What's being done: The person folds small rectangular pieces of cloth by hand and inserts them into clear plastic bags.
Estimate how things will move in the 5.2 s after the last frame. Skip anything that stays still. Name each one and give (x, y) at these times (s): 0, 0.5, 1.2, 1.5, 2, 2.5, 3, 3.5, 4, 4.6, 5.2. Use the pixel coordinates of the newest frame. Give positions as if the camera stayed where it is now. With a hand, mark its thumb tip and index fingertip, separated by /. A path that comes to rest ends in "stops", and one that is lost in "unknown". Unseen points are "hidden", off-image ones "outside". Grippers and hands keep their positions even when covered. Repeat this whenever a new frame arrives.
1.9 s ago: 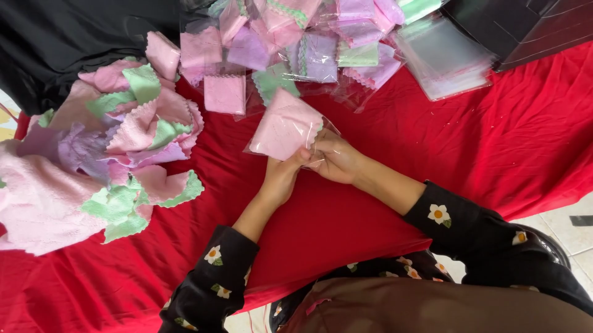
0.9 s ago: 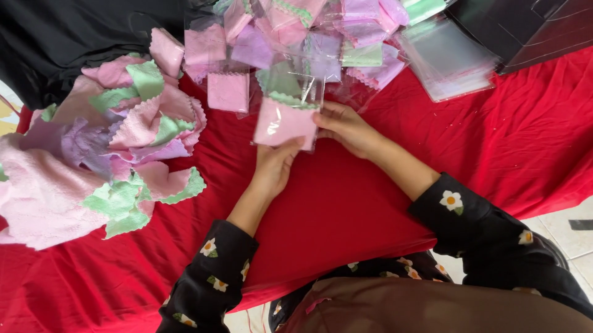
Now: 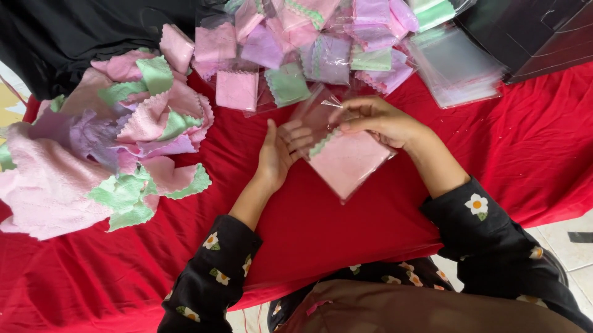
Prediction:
folded pink cloth in clear bag: (347, 159) (222, 22) stops
pink and green scalloped cloth: (162, 117) (162, 117) (167, 115) (166, 114) (192, 95) (317, 165) (297, 141) (296, 146) (301, 142) (297, 147) (296, 149)
left hand: (268, 121)/(300, 121) (289, 127)/(291, 122) (141, 125)/(116, 110) (138, 112)/(138, 111) (226, 123)/(220, 123) (334, 193)/(325, 185) (245, 119)/(220, 99) (252, 167)/(240, 129) (305, 151)/(301, 127) (294, 137)/(289, 120) (275, 134)/(271, 119)
right hand: (336, 123)/(328, 114) (327, 148)/(326, 116) (317, 155)/(320, 124) unknown

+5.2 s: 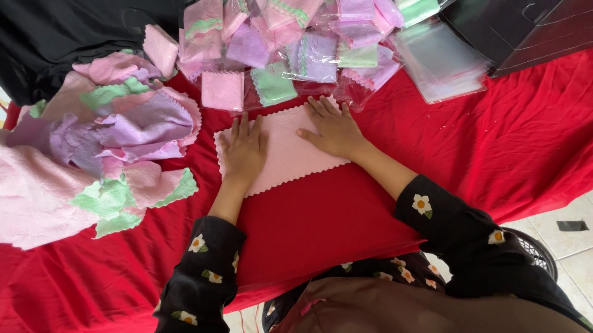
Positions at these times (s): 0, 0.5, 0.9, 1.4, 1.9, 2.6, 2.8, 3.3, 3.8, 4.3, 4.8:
pink and green scalloped cloth: (284, 147) (287, 146) (299, 140) stops
left hand: (265, 133)/(260, 118) (235, 161)/(231, 129) (265, 125)/(252, 99) (266, 133)/(271, 120) (260, 129)/(266, 121) (279, 139)/(274, 123) (284, 141)/(275, 124) (283, 138)/(269, 119) (291, 142)/(275, 124) stops
right hand: (298, 132)/(305, 107) (285, 155)/(285, 124) (289, 119)/(289, 108) (276, 166)/(268, 138) (273, 155)/(268, 138) (289, 155)/(282, 124) (294, 158)/(284, 124) (294, 160)/(286, 123) (295, 160)/(288, 123) (294, 160)/(290, 123) (334, 150)/(358, 149)

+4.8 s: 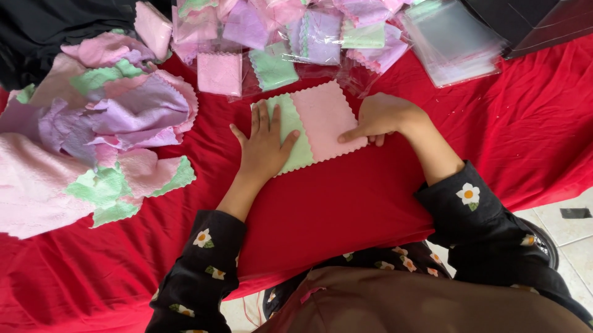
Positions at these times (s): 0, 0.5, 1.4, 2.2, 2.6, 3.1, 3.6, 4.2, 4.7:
pink and green scalloped cloth: (306, 127) (292, 133) (284, 132) (284, 136) (290, 141) (283, 130) (289, 130) (299, 130) (301, 128)
left hand: (297, 129)/(277, 108) (279, 117)/(279, 92) (266, 112)/(255, 102) (299, 131)/(294, 109) (259, 125)/(268, 114) (293, 167)/(298, 153) (302, 163)/(299, 129) (287, 128)/(270, 99) (287, 123)/(290, 109)
right hand: (340, 141)/(365, 139) (308, 142)/(310, 132) (282, 175)/(281, 167) (286, 169)/(284, 167) (311, 133)/(293, 134) (319, 136)/(292, 140) (304, 144)/(304, 144) (308, 123)/(301, 96) (313, 112)/(312, 106)

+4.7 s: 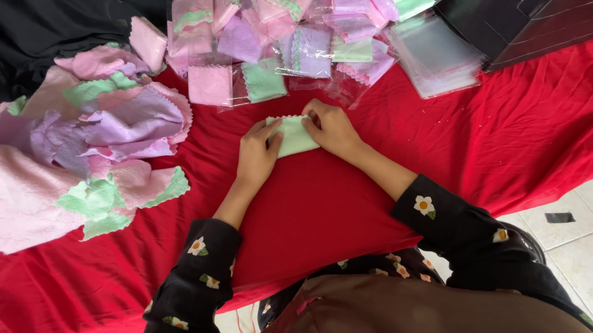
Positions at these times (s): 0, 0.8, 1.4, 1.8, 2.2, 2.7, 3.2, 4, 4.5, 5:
pink and green scalloped cloth: (294, 136) (295, 134) (298, 133) (303, 132) (304, 132) (305, 132) (299, 136) (299, 136) (299, 136) (305, 139)
clear plastic bag: hidden hidden hidden (442, 53) (439, 50) (344, 49) (286, 90) (288, 92) (280, 111) (239, 100)
left hand: (280, 131)/(283, 118) (288, 137)/(283, 115) (304, 151)/(296, 124) (304, 152)/(295, 123) (304, 152)/(295, 123) (298, 139)/(290, 120) (267, 124)/(247, 98) (270, 123)/(255, 106) (285, 138)/(276, 119) (254, 118)/(241, 108)
right hand: (306, 121)/(304, 115) (301, 112)/(293, 103) (297, 127)/(299, 97) (409, 44)/(426, 20) (419, 64)/(436, 53) (336, 89)/(336, 53) (300, 135)/(284, 120) (298, 113)/(297, 114) (308, 107)/(298, 114) (307, 138)/(311, 119)

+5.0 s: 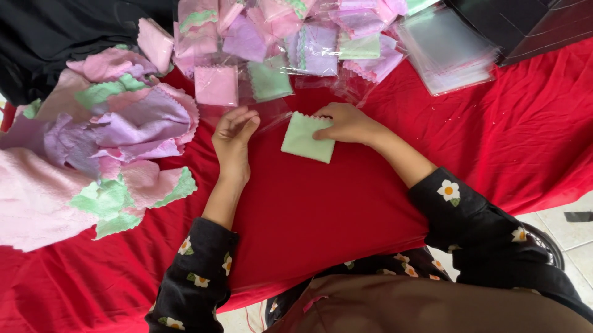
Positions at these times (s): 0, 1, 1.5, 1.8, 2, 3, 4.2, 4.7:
pink and green scalloped cloth: (309, 138) (305, 123) (303, 120) (304, 116) (303, 121) (308, 106) (299, 109) (291, 119)
clear plastic bag: (243, 100) (230, 101) (237, 106) (243, 109) (244, 110) (257, 116) (233, 109) (229, 114)
left hand: (258, 117)/(246, 107) (253, 110)/(242, 123) (264, 115)/(263, 114) (279, 119)/(281, 113) (276, 120)/(272, 104) (275, 121)/(282, 104) (279, 127)/(277, 106) (280, 130)/(283, 112)
right hand: (312, 136)/(315, 117) (305, 117)/(305, 108) (307, 115)/(304, 103) (309, 111)/(308, 97) (307, 115)/(307, 92) (296, 128)/(332, 57) (304, 115)/(299, 106) (312, 101)/(288, 115)

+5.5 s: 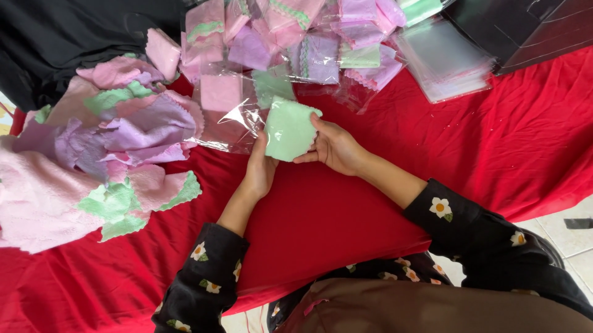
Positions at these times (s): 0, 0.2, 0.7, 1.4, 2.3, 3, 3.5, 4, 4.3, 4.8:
pink and green scalloped cloth: (291, 129) (290, 128) (286, 125) (285, 128) (281, 125) (275, 123) (275, 121) (277, 123) (276, 120) (255, 111)
clear plastic bag: (236, 113) (240, 115) (243, 109) (249, 107) (250, 109) (260, 114) (273, 121) (285, 129) (287, 127) (271, 105)
left hand: (259, 125)/(280, 114) (271, 127)/(281, 117) (285, 133)/(286, 125) (279, 129)/(278, 104) (283, 128)/(285, 117) (268, 122)/(268, 113) (279, 123)/(276, 115) (285, 127)/(277, 115) (266, 122)/(269, 113) (259, 119)/(237, 105)
right hand: (314, 114)/(289, 126) (316, 114)/(289, 125) (315, 112)/(286, 124) (294, 140)/(285, 137) (297, 137)/(290, 135) (296, 135)/(301, 137) (299, 131)/(305, 139) (301, 135)/(289, 133) (305, 130)/(296, 131) (324, 100)/(331, 84)

